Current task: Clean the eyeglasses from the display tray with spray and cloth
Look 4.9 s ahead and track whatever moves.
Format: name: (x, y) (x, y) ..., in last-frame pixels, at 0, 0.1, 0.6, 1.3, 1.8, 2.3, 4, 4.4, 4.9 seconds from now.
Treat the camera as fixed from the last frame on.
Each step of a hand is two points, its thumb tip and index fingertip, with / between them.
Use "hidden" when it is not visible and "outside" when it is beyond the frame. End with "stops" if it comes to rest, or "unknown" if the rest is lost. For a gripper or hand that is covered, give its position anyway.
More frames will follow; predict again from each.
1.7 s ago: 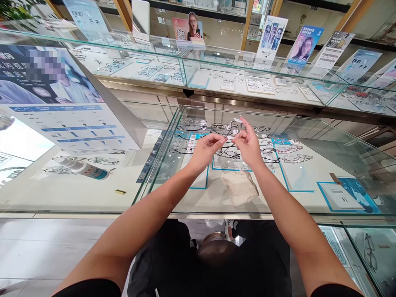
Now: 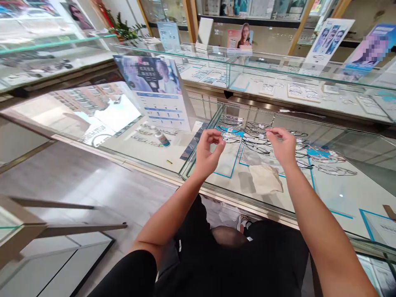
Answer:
thin metal-framed eyeglasses: (277, 121) (275, 123) (277, 124) (271, 132) (257, 140) (255, 142) (278, 124) (279, 124) (289, 122)
small white spray bottle with blue label: (160, 137) (160, 137) (160, 138) (243, 126) (245, 130) (248, 130) hidden (203, 114) (203, 115)
left hand: (226, 141)/(220, 135) (201, 147)/(195, 143) (169, 141)/(157, 135) (240, 102)/(242, 131) (249, 114)/(244, 137) (254, 119)/(246, 139) unknown
right hand: (268, 133)/(266, 132) (268, 134)/(266, 133) (269, 134)/(267, 133) (273, 128)/(267, 130) (259, 133)/(254, 140) (255, 136)/(250, 143) (279, 126)/(274, 129) (280, 126)/(274, 128) (290, 120)/(283, 125)

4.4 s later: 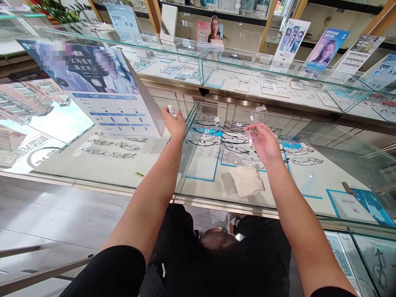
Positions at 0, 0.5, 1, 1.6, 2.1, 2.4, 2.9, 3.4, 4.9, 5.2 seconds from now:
thin metal-framed eyeglasses: (255, 125) (264, 121) (263, 119) (266, 119) (251, 127) (242, 132) (234, 135) stops
beige cleaning cloth: (247, 180) (247, 180) (255, 183) (230, 152) (226, 133) (227, 132) (232, 126) (233, 128) (239, 125) (235, 127)
left hand: (177, 112)/(173, 108) (225, 126)/(225, 123) (246, 185)/(260, 182) (244, 142)/(238, 142) (224, 115)/(226, 120) (226, 117)/(227, 121) (232, 120)/(230, 127) (238, 125)/(234, 127) (241, 130)/(238, 131) (241, 131)/(235, 132)
right hand: (256, 126)/(251, 129) (265, 119)/(259, 124) (267, 117)/(258, 121) (266, 118)/(261, 123) (252, 129)/(248, 133) (243, 132)/(237, 138) (238, 135)/(233, 140) stops

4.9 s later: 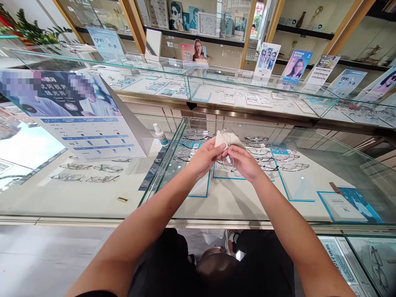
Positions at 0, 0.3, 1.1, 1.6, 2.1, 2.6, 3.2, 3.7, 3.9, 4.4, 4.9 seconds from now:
thin metal-framed eyeglasses: (226, 152) (225, 152) (224, 153) (224, 152) (223, 153) (221, 156) (222, 156) (222, 154) (221, 156) (239, 139) (232, 141)
beige cleaning cloth: (226, 140) (223, 142) (221, 142) (222, 142) (222, 143) (219, 146) (220, 146) (220, 144) (220, 147) (225, 153) (228, 158)
left hand: (228, 145)/(226, 145) (228, 146)/(223, 146) (228, 144)/(224, 146) (226, 145)/(223, 144) (224, 142)/(223, 145) (224, 139)/(222, 151) (227, 144)/(224, 149) (227, 146)/(224, 146) (219, 136)/(221, 149) (225, 141)/(227, 151) (230, 148)/(233, 161)
right hand: (227, 151)/(224, 157) (225, 152)/(222, 158) (222, 153)/(219, 160) (227, 151)/(223, 157) (227, 152)/(224, 157) (222, 157)/(219, 162) (220, 158)/(218, 162) (224, 155)/(221, 161) (221, 157)/(218, 162) (240, 141)/(234, 145) (234, 145)/(227, 148)

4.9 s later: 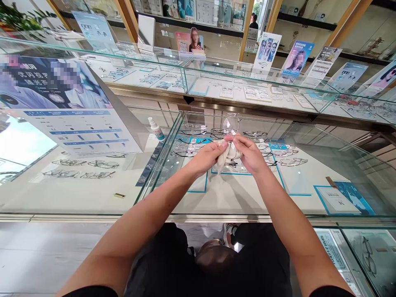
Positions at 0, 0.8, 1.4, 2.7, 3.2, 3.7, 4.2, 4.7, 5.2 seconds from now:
left hand: (229, 143)/(231, 156) (235, 155)/(234, 149) (236, 151)/(233, 149) (231, 145)/(233, 146) (229, 146)/(233, 146) (230, 144)/(234, 149) (231, 145)/(234, 152) (231, 143)/(233, 152) (230, 143)/(231, 150)

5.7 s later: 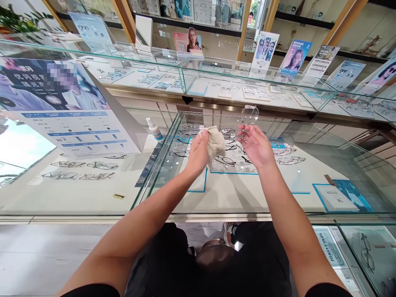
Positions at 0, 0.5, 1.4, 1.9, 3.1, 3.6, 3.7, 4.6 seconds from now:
thin metal-framed eyeglasses: (246, 125) (247, 127) (229, 147) (221, 132) (250, 44) (242, 53) (243, 54) (247, 50)
beige cleaning cloth: (215, 144) (233, 185) (231, 196) stops
left hand: (208, 128)/(214, 139) (248, 174)/(241, 174) (232, 154)/(222, 134) (215, 132)/(202, 123) (232, 75)/(197, 16) (235, 76)/(203, 20) (236, 76)/(204, 19) (219, 70)/(198, 30)
right hand: (250, 127)/(247, 130) (251, 128)/(249, 132) (238, 145)/(236, 153) (238, 139)/(239, 128) (270, 77)/(306, 26) (265, 85)/(284, 51) (265, 85)/(285, 50) (274, 85)/(298, 40)

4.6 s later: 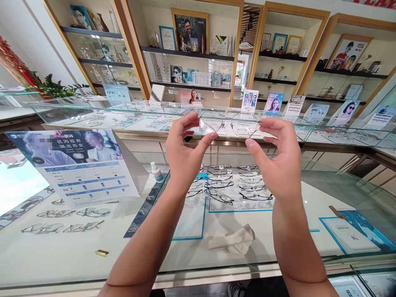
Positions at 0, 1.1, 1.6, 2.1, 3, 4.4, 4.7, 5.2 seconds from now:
left hand: (214, 134)/(200, 115) (224, 139)/(203, 126) (229, 144)/(207, 127) (229, 143)/(206, 127) (220, 137)/(204, 122) (218, 135)/(201, 123) (221, 137)/(201, 122) (217, 136)/(200, 121)
right hand: (251, 144)/(260, 121) (241, 145)/(257, 128) (243, 143)/(260, 132) (242, 142)/(258, 133) (248, 142)/(260, 123) (245, 142)/(253, 122) (243, 142)/(250, 124) (250, 138)/(256, 122)

